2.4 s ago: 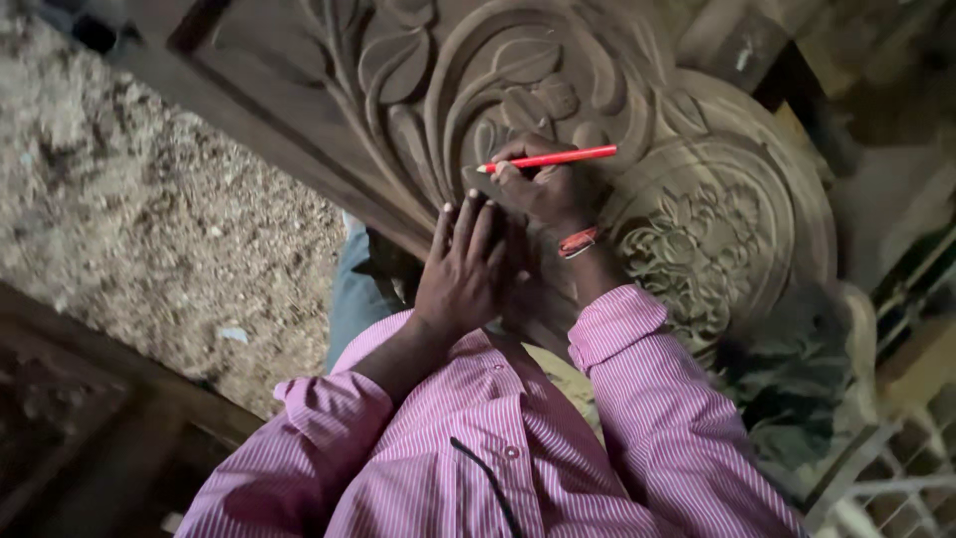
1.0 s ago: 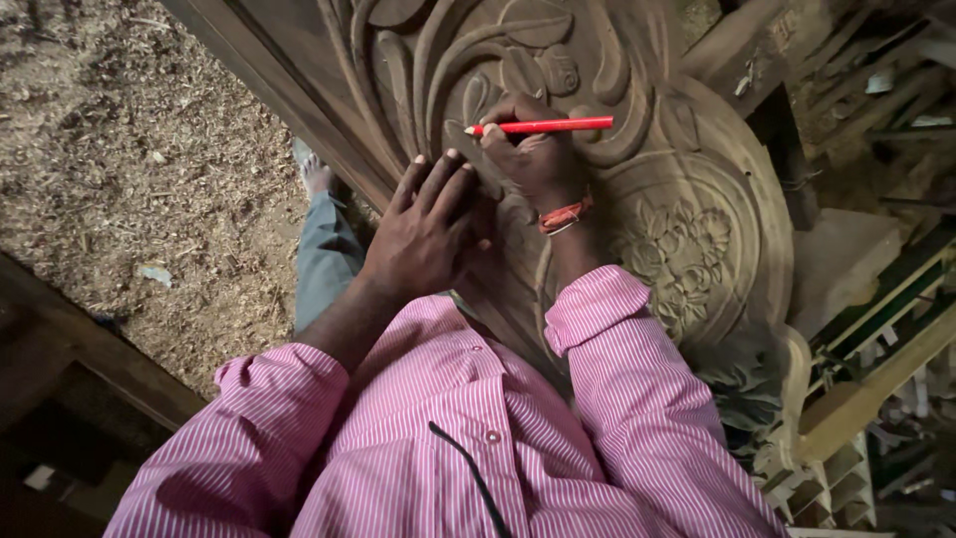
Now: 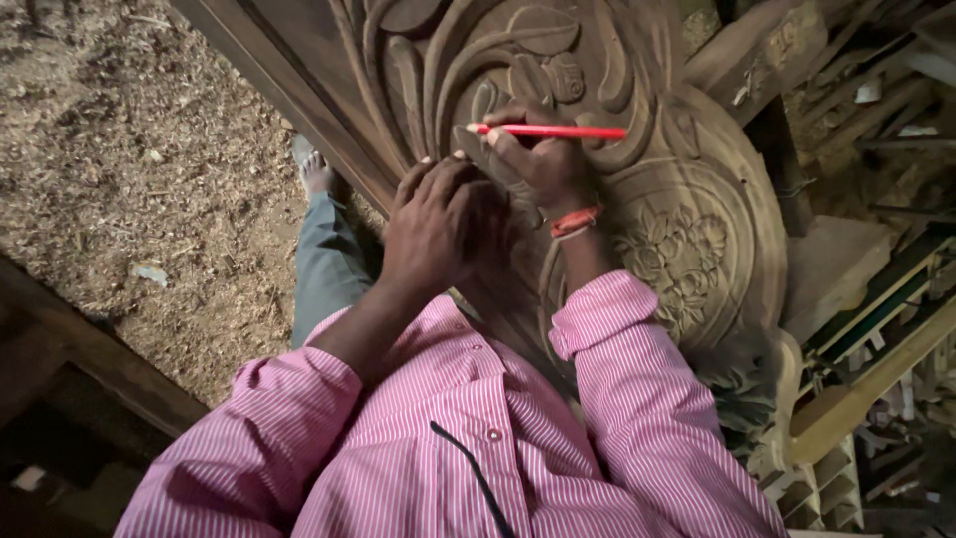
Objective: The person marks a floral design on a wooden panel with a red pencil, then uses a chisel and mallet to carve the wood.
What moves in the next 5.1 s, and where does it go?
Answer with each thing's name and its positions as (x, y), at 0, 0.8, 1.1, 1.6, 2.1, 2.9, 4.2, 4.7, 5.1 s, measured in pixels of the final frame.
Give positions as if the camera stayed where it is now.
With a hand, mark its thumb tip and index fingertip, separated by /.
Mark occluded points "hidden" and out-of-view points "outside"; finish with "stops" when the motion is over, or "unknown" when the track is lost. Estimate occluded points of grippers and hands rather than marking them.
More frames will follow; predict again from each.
red pencil: (548, 131) (525, 198) (390, 171) (385, 174) (389, 161) (395, 173) (398, 177) (423, 224) (447, 203)
left hand: (489, 228)/(486, 184) (484, 213)/(484, 189) (456, 159)/(442, 154) (433, 136)/(436, 142) (440, 127)/(442, 132) (448, 150)/(431, 155) (451, 166)/(452, 160) (452, 203)/(463, 191) (489, 184)/(481, 177)
right hand: (496, 134)/(491, 125) (487, 192)/(498, 178) (544, 150)/(550, 131) (564, 113)/(569, 118) (556, 121)/(562, 124) (560, 125)/(564, 122) (561, 115)/(565, 116) (615, 137)/(618, 133) (613, 145)/(617, 139)

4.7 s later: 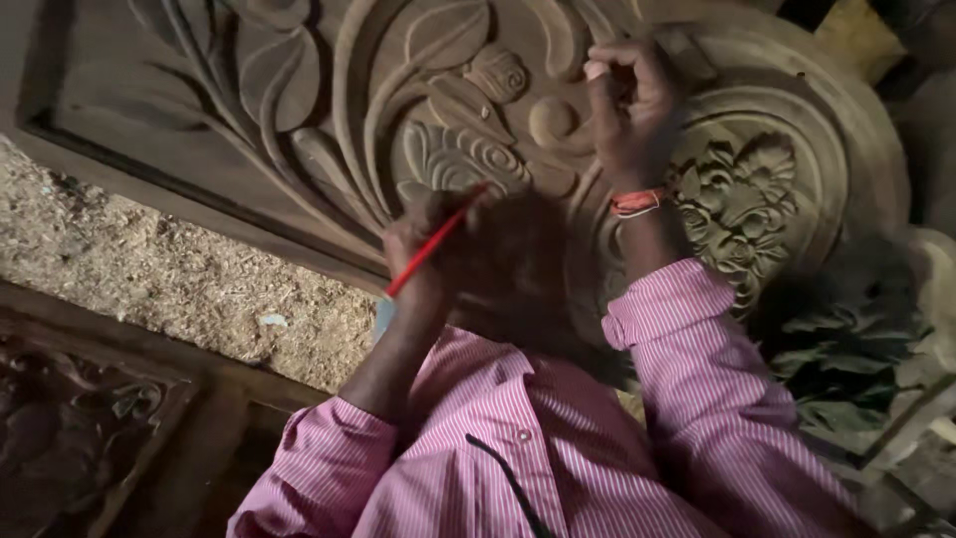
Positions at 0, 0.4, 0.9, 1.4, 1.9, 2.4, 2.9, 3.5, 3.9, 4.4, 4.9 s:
red pencil: (439, 239) (449, 211) (447, 212) (454, 216) (468, 213) (463, 213) (462, 209) (457, 207) (454, 207) (452, 210) (446, 210)
left hand: (458, 208)/(464, 191) (483, 174)/(473, 171) (488, 168)/(472, 175) (496, 174)/(487, 175) (504, 179)/(490, 174) (498, 170)/(483, 174) (497, 164)/(480, 170) (490, 162)/(474, 171) (486, 163)/(472, 164) (486, 166)/(472, 166) (478, 165)/(461, 172)
right hand: (592, 61)/(596, 54) (597, 69)/(598, 60) (590, 73)/(595, 70) (584, 68)/(589, 64) (582, 72)/(586, 67) (581, 77)/(583, 71) (578, 77)/(582, 72) (641, 77)/(646, 67) (668, 91)/(678, 76) (681, 90)/(687, 104) (683, 97)/(684, 109)

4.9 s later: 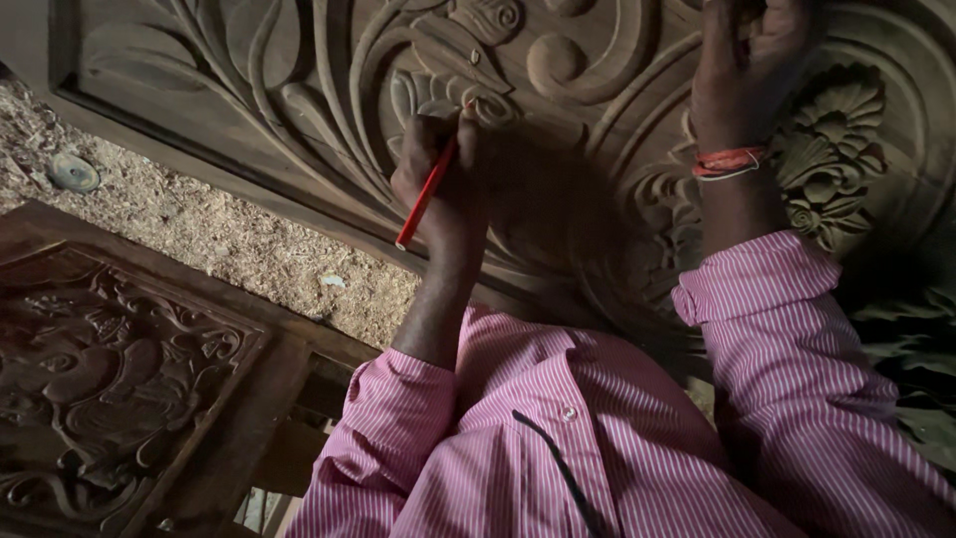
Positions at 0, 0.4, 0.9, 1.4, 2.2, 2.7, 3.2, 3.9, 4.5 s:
red pencil: (435, 176) (437, 182) (447, 186) (452, 189) (460, 196) (398, 146) (401, 144) (415, 150) (425, 167)
left hand: (464, 121)/(447, 131) (469, 125)/(456, 133) (478, 125)/(464, 139) (482, 130)/(472, 147) (481, 142)/(465, 147) (443, 98)/(433, 90) (443, 97)/(438, 83) (447, 103)/(436, 91) (457, 116)/(437, 118)
right hand: outside/(726, 9) (553, 77)/(536, 61) (527, 65)/(504, 64) (509, 83)/(495, 81) (514, 77)/(500, 70) (525, 68)/(513, 54) (520, 71)/(512, 57) (524, 70)/(515, 62) (532, 70)/(521, 60)

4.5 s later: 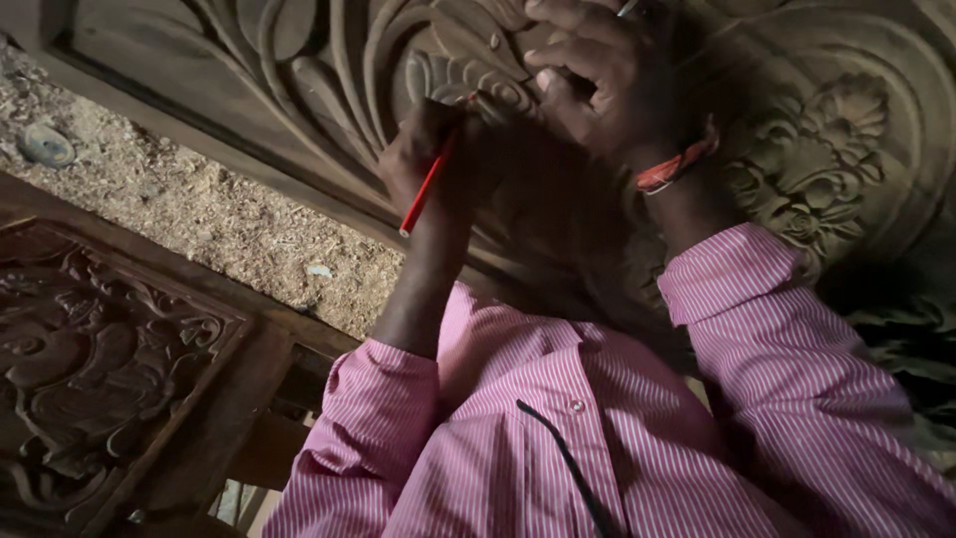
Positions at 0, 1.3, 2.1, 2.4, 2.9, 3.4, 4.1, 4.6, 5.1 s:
red pencil: (436, 166) (444, 179) (409, 122) (409, 133) (398, 139) (410, 134) (477, 144) outside outside
left hand: (471, 116)/(451, 117) (476, 126)/(465, 136) (447, 88)/(444, 69) (454, 83)/(443, 82) (428, 85)/(436, 89) (435, 78)/(444, 84) (475, 101)/(454, 93) (503, 143)/(465, 75) (511, 127)/(450, 67)
right hand: (550, 73)/(540, 63) (544, 70)/(537, 55) (548, 64)/(541, 52) (552, 63)/(542, 51) (550, 64)/(542, 51) (559, 61)/(547, 53) (499, 106)/(441, 74) outside outside

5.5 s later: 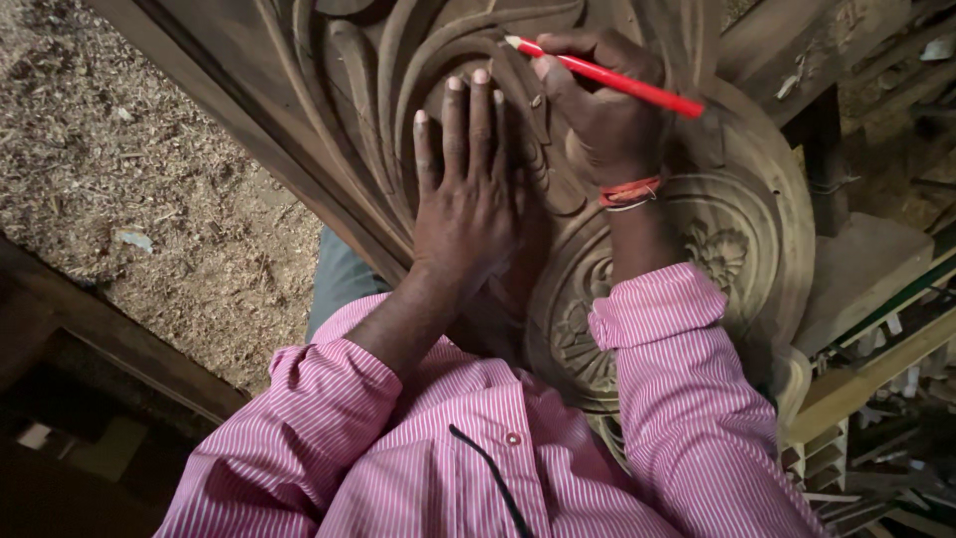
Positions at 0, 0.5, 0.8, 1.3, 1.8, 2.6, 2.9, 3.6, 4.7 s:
red pencil: (603, 75) (614, 87) (626, 118) (641, 128) (602, 86) (613, 124) (620, 141) (663, 147) (594, 96)
right hand: (548, 58)/(548, 45) (549, 69)/(545, 60) (562, 97)/(560, 89) (573, 122)/(574, 116) (539, 68)/(537, 57) (553, 102)/(552, 94) (560, 120)/(560, 113) (594, 123)/(598, 118) (527, 58)/(533, 50)

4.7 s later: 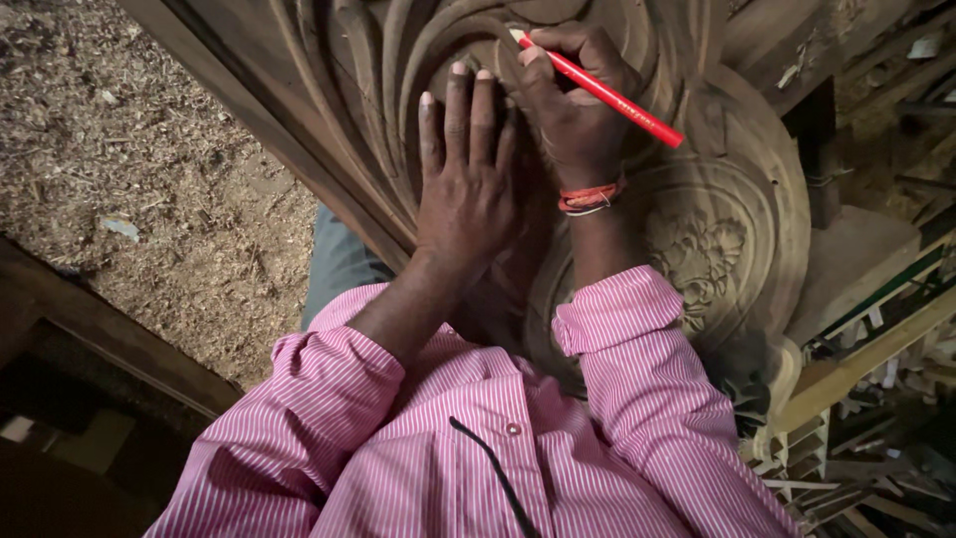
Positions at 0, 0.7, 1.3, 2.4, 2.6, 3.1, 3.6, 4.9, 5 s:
red pencil: (597, 88) (601, 88) (631, 85) (604, 79) (632, 108) (660, 100) (680, 125) (578, 250) (574, 252)
left hand: (516, 160)/(505, 97) (511, 162)/(501, 99) (513, 159)/(501, 94) (510, 191)/(508, 138) (506, 195)/(503, 144) (491, 185)/(505, 144) (493, 323)/(529, 269) (441, 291)/(465, 266) (444, 291)/(473, 263)
right hand: (531, 46)/(537, 38) (535, 64)/(536, 51) (567, 60)/(572, 52) (546, 56)/(546, 51) (576, 79)/(574, 74) (619, 66)/(615, 63) (647, 98)/(640, 82) (550, 219)/(549, 206) (544, 225)/(545, 214)

